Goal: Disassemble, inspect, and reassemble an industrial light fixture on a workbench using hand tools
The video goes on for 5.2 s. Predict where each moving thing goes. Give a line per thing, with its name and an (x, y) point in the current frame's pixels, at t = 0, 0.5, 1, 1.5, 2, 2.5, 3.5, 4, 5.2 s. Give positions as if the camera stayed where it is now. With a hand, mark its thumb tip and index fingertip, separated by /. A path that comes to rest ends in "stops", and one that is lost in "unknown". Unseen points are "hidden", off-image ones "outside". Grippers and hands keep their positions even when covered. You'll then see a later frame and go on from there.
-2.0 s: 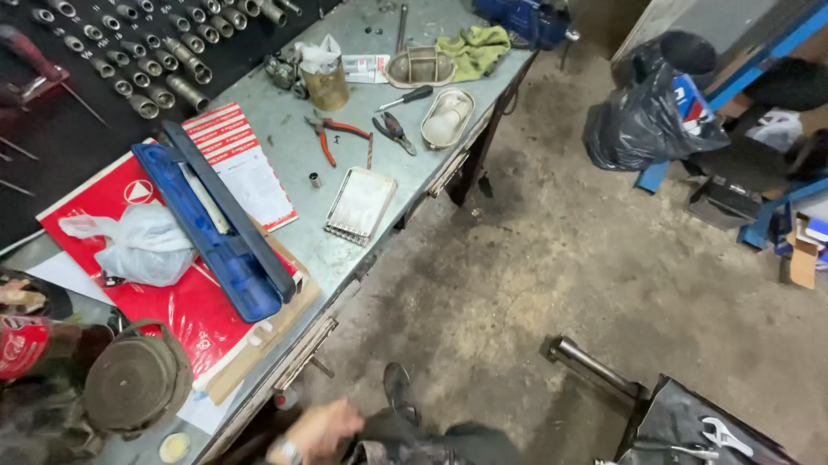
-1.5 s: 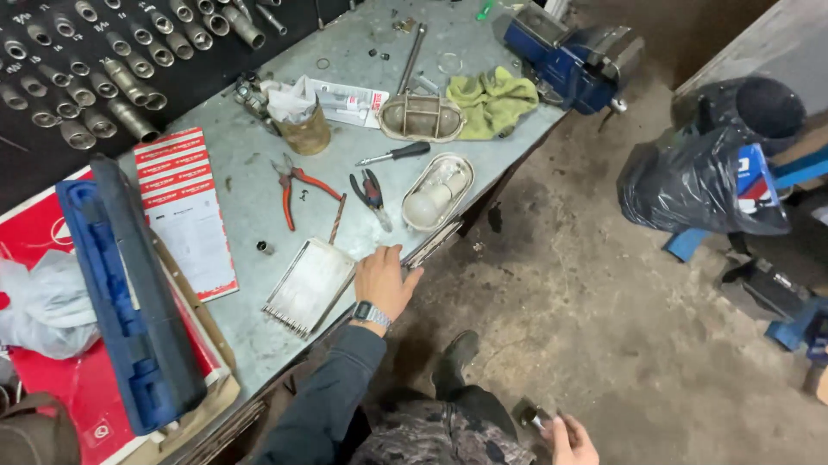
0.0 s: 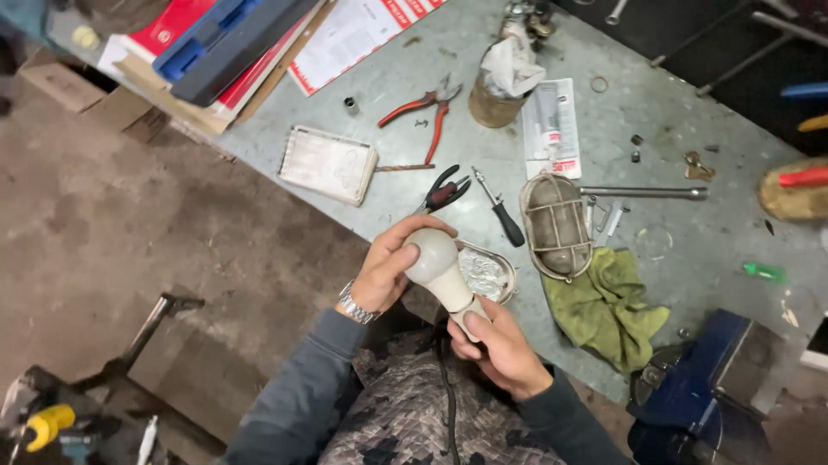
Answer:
white light bulb with socket: (446, 280) (344, 331) (270, 323) (257, 333) (277, 330) (280, 326) (274, 333) (268, 336) hidden
left hand: (420, 250)/(442, 227) (302, 300)/(327, 279) (245, 275)/(255, 265) (182, 314)/(214, 278) (227, 297)/(243, 269) (230, 292)/(248, 266) (204, 308)/(232, 278) (205, 309)/(231, 278) unknown
right hand: (464, 312)/(443, 305) (404, 324)/(352, 383) (313, 342)/(286, 352) (333, 338)/(290, 374) (344, 337)/(301, 376) (349, 331)/(303, 372) (348, 338)/(306, 377) (337, 342)/(293, 381) unknown

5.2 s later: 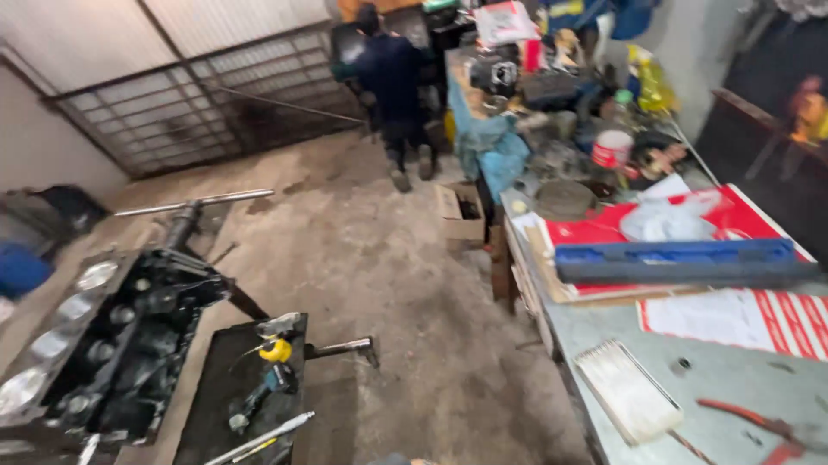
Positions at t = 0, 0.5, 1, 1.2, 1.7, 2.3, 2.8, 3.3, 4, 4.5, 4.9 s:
white light bulb with socket: hidden hidden hidden (430, 454) outside outside outside outside outside outside outside

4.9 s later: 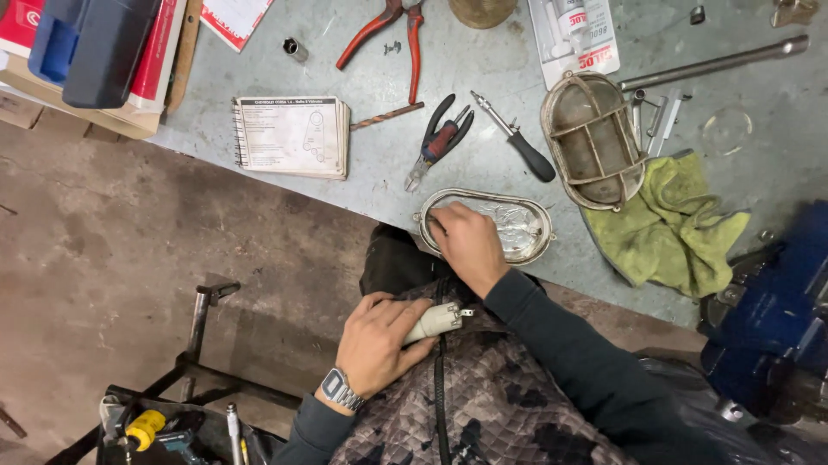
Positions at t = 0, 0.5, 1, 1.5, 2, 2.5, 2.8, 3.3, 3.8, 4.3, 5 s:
white light bulb with socket: (428, 323) (452, 270) (510, 232) (511, 229) (511, 228) (507, 224) (512, 224) (509, 222) (480, 222) (480, 222) (498, 228)
left hand: (436, 336)/(430, 301) (448, 284)/(451, 253) (498, 249)/(511, 218) (500, 247)/(512, 217) (500, 244)/(513, 214) (501, 240)/(512, 208) (501, 242)/(512, 209) (515, 250)/(522, 213) (480, 246)/(483, 236) (473, 254)/(469, 252) (518, 242)/(531, 210)
right hand: (433, 224)/(435, 218) (517, 238)/(523, 232) (554, 273)/(563, 272) (551, 251)/(556, 246) (543, 236)/(548, 233) (551, 230)/(555, 225) (544, 228)/(547, 224) (547, 229)/(554, 226) (493, 241)/(489, 240) (476, 260)/(468, 247) (556, 282)/(561, 283)

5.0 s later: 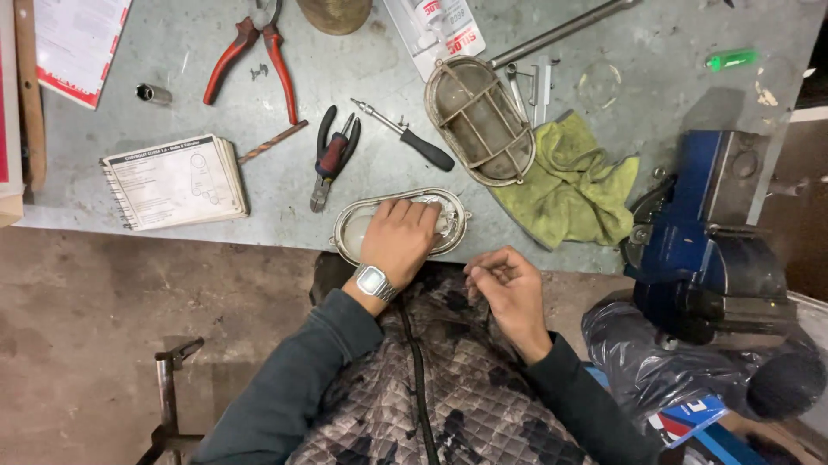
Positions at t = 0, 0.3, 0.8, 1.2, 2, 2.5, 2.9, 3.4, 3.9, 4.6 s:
white light bulb with socket: (411, 230) (421, 266) (408, 345) (399, 349) (367, 337) (310, 339) (316, 321) (305, 334) (305, 336) (277, 329)
black-handled side cutters: (330, 163) (330, 163) (330, 163) (330, 163) (330, 163) (330, 163) (330, 163) (330, 163) (331, 164) (353, 223)
left hand: (435, 238)/(437, 205) (436, 281)/(433, 242) (431, 342)/(417, 318) (430, 356)/(406, 334) (390, 340)/(377, 328) (330, 334)/(315, 315) (337, 317)/(319, 308) (326, 326)/(306, 321) (328, 326)/(308, 318) (309, 324)/(289, 273)
right hand: (475, 269)/(480, 270) (491, 275)/(477, 271) (434, 325)/(443, 335) (427, 344)/(430, 330) (410, 322)/(398, 312) (334, 173)/(313, 171) (419, 15)/(433, 4) (375, 143)/(374, 127) (366, 170)/(354, 151) (366, 288)/(386, 284)

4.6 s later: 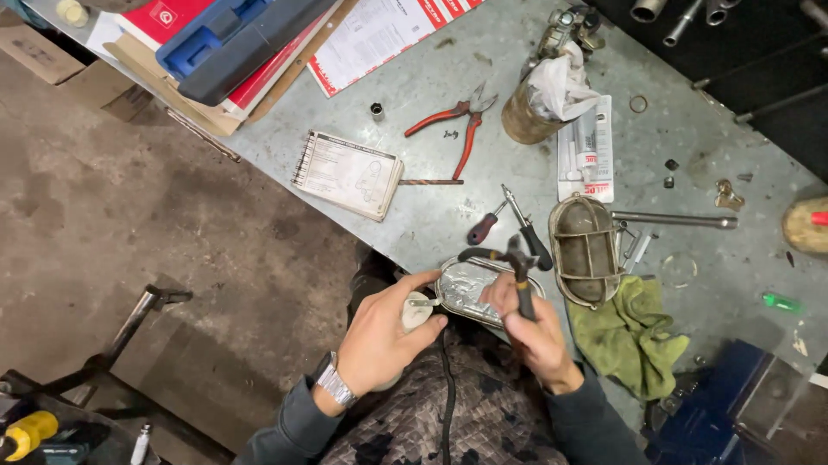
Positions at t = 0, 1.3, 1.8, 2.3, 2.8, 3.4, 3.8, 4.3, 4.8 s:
white light bulb with socket: (413, 311) (416, 316) (456, 345) (465, 362) (466, 362) (463, 364) (453, 366) (447, 358) (450, 351)
black-handled side cutters: (517, 266) (467, 294) (496, 342) (497, 349) (495, 353) (491, 357) (481, 375) (477, 368) (480, 354)
left hand: (442, 320)/(440, 276) (433, 325)/(424, 307) (478, 357)/(478, 332) (487, 366)/(484, 349) (484, 363)/(482, 355) (492, 373)/(477, 352) (470, 369)/(452, 364) (470, 385)/(461, 369) (461, 358)/(459, 339)
right hand: (506, 316)/(513, 321) (451, 329)/(442, 290) (499, 358)/(527, 311) (522, 365)/(518, 360) (527, 371)/(505, 345) (512, 369)/(504, 358) (515, 377)/(499, 366) (518, 395)/(498, 367) (497, 389)/(501, 339)

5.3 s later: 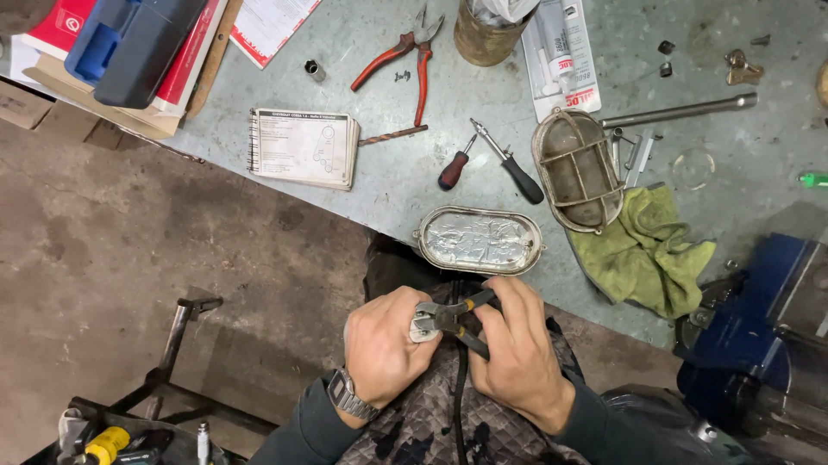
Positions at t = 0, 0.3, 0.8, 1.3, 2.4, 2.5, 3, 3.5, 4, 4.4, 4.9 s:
white light bulb with socket: (420, 327) (418, 335) (416, 318) (376, 296) (359, 298) (366, 297) (432, 294) (448, 294) (460, 284) (466, 273) (469, 261)
black-handled side cutters: (454, 319) (456, 326) (450, 314) (471, 163) (479, 103) stops
left hand: (438, 323)/(425, 310) (441, 328)/(424, 322) (435, 318)/(422, 311) (392, 304)/(376, 282) (392, 300)/(380, 262) (397, 298)/(386, 260) (452, 307)/(446, 265) (474, 288)/(485, 267) (475, 300)/(487, 274) (477, 297)/(497, 267) (476, 290)/(500, 265)
right hand: (481, 330)/(480, 309) (481, 341)/(477, 319) (477, 339)/(465, 296) (489, 184)/(486, 183) (402, 204)/(407, 204) (413, 249)/(419, 246) (462, 270)/(463, 270) (488, 276)/(485, 273) (504, 269)/(499, 273) (512, 270)/(504, 271) (531, 287)/(528, 282)

